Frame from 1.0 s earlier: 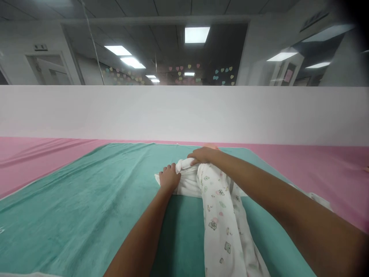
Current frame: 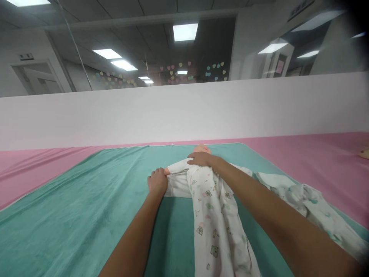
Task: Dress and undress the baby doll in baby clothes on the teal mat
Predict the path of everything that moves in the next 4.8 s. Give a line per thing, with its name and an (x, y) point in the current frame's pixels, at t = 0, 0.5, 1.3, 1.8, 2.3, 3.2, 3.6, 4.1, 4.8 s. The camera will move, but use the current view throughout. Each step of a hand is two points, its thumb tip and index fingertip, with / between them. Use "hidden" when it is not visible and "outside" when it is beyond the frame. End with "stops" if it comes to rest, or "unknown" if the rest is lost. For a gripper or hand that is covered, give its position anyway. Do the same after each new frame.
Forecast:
baby doll with white cloth body: (203, 171) (205, 167) (205, 169) (196, 170) (195, 165) (196, 175) stops
white printed baby pants: (216, 222) (216, 222) (216, 222) (216, 222) (216, 222) (216, 222) (201, 223) (207, 239) (208, 239)
white baby wrap shirt: (180, 185) (190, 185) (241, 176) (238, 177) (237, 179) (236, 184) (242, 187) stops
left hand: (163, 175)/(164, 175) (167, 175)/(165, 175) (225, 170)/(218, 163) (215, 174)/(214, 167) (222, 169)/(215, 163) (189, 163)/(188, 159) (186, 175)/(181, 167) (187, 185)/(178, 192) (182, 202)/(181, 196)
right hand: (188, 162)/(188, 159) (224, 166)/(219, 160) (244, 162)/(244, 166) (252, 158)/(250, 163) unknown

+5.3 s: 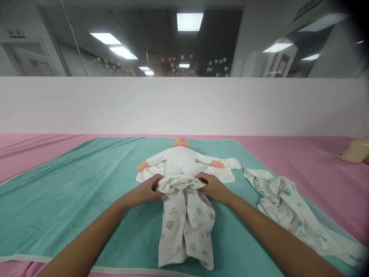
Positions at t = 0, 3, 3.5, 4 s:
white printed baby pants: (186, 219) hidden hidden (103, 208)

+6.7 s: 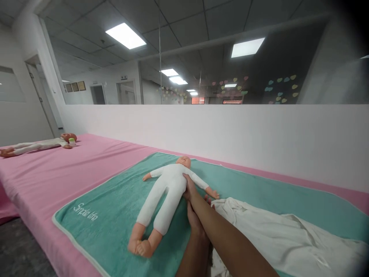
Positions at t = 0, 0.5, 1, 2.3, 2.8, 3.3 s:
white printed baby pants: (219, 265) (219, 265) (219, 265) (219, 265) outside outside
white baby wrap shirt: (277, 235) (277, 235) (277, 235) (241, 240) (237, 237) (222, 236)

